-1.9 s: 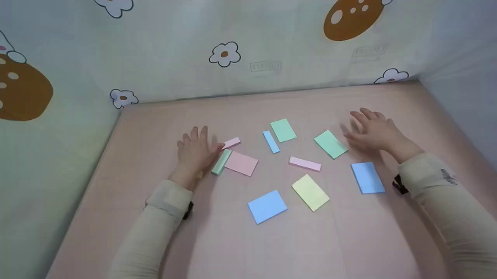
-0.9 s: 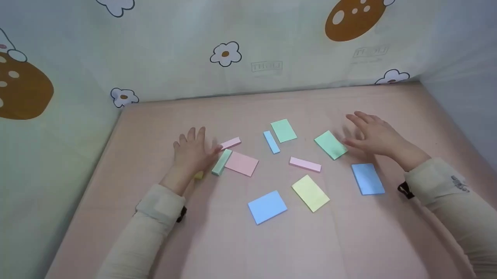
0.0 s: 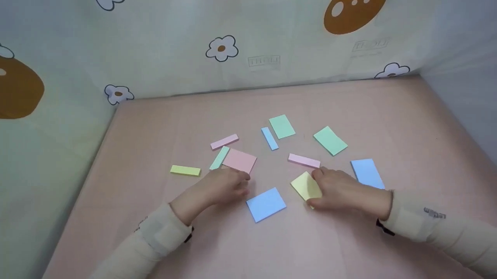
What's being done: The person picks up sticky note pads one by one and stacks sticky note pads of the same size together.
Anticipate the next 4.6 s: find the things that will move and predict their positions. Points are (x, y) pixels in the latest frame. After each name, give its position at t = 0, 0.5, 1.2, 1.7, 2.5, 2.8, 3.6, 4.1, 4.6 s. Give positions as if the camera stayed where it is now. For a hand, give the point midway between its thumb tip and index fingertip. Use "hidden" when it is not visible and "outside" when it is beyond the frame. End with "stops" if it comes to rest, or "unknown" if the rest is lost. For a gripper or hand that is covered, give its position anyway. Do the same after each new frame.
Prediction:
large yellow sticky note pad: (308, 189) (307, 188) (306, 188) (308, 190) (304, 190) (300, 191) (298, 191) (296, 197) (296, 197)
left hand: (244, 187) (244, 190) (238, 189) (236, 189) (234, 189) (235, 190) (235, 190) (233, 192) (233, 205)
right hand: (310, 192) (306, 193) (303, 189) (298, 190) (298, 191) (292, 194) (291, 195) (285, 184) (265, 205)

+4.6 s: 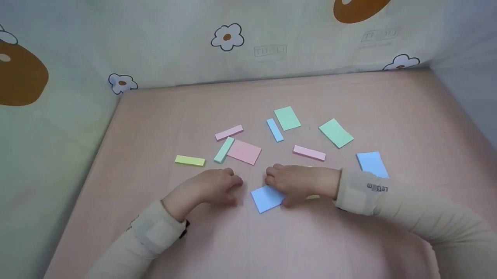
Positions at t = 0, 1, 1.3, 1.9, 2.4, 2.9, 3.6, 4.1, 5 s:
large blue sticky note pad: (269, 196) (269, 184) (269, 184) stops
left hand: (238, 196) (238, 195) (237, 195) (238, 185) (218, 165) (207, 167) stops
right hand: (270, 196) (268, 189) (266, 180) (267, 186) (263, 188) (265, 188) (265, 186) (264, 187) (263, 190)

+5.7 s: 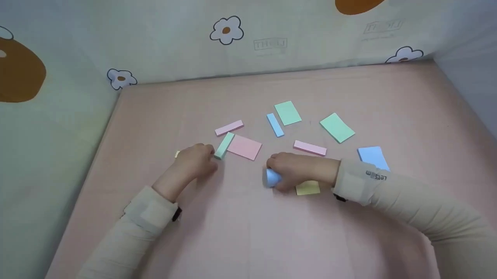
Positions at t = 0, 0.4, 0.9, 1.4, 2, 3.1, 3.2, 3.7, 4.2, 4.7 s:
large blue sticky note pad: (275, 176) (291, 171) (305, 177) stops
right hand: (269, 181) (284, 176) (299, 180) (297, 180) stops

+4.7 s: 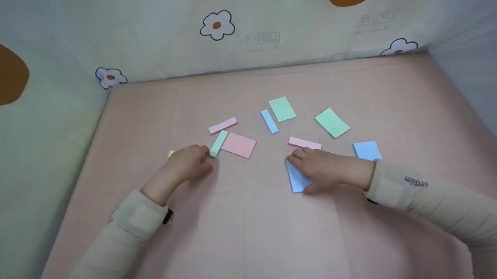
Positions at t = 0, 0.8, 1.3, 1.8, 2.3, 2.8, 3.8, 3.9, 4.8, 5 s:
left hand: (205, 163) (205, 162) (216, 167) (279, 191) (287, 191) (288, 190) (261, 179) (255, 176) (245, 182) (242, 177)
right hand: (291, 177) (290, 176) (302, 166) (319, 194) (320, 195) (319, 194) (353, 151) (360, 144) (360, 160) (360, 159)

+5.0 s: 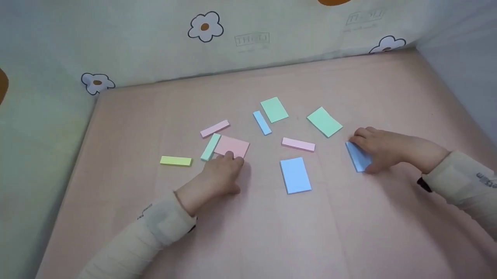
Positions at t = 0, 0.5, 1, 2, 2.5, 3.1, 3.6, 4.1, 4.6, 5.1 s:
large blue sticky note pad: (360, 157) (358, 156) (357, 150) (350, 154) (304, 172) (294, 179) stops
left hand: (236, 181) (227, 181) (228, 181) (228, 183) stops
right hand: (353, 158) (351, 159) (352, 155) (341, 158) (297, 175) (286, 180) (283, 177) stops

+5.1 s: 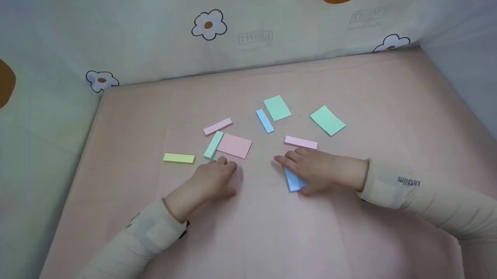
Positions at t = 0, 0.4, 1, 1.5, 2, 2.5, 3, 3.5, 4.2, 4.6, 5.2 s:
left hand: (231, 183) (231, 183) (263, 187) (278, 177) (278, 180) (280, 179) (277, 195) (280, 196) (282, 197) (279, 198) (278, 199)
right hand: (284, 176) (284, 177) (321, 178) (314, 178) (314, 177) (313, 177) (319, 191) (318, 188) (317, 184) (320, 189) (318, 191)

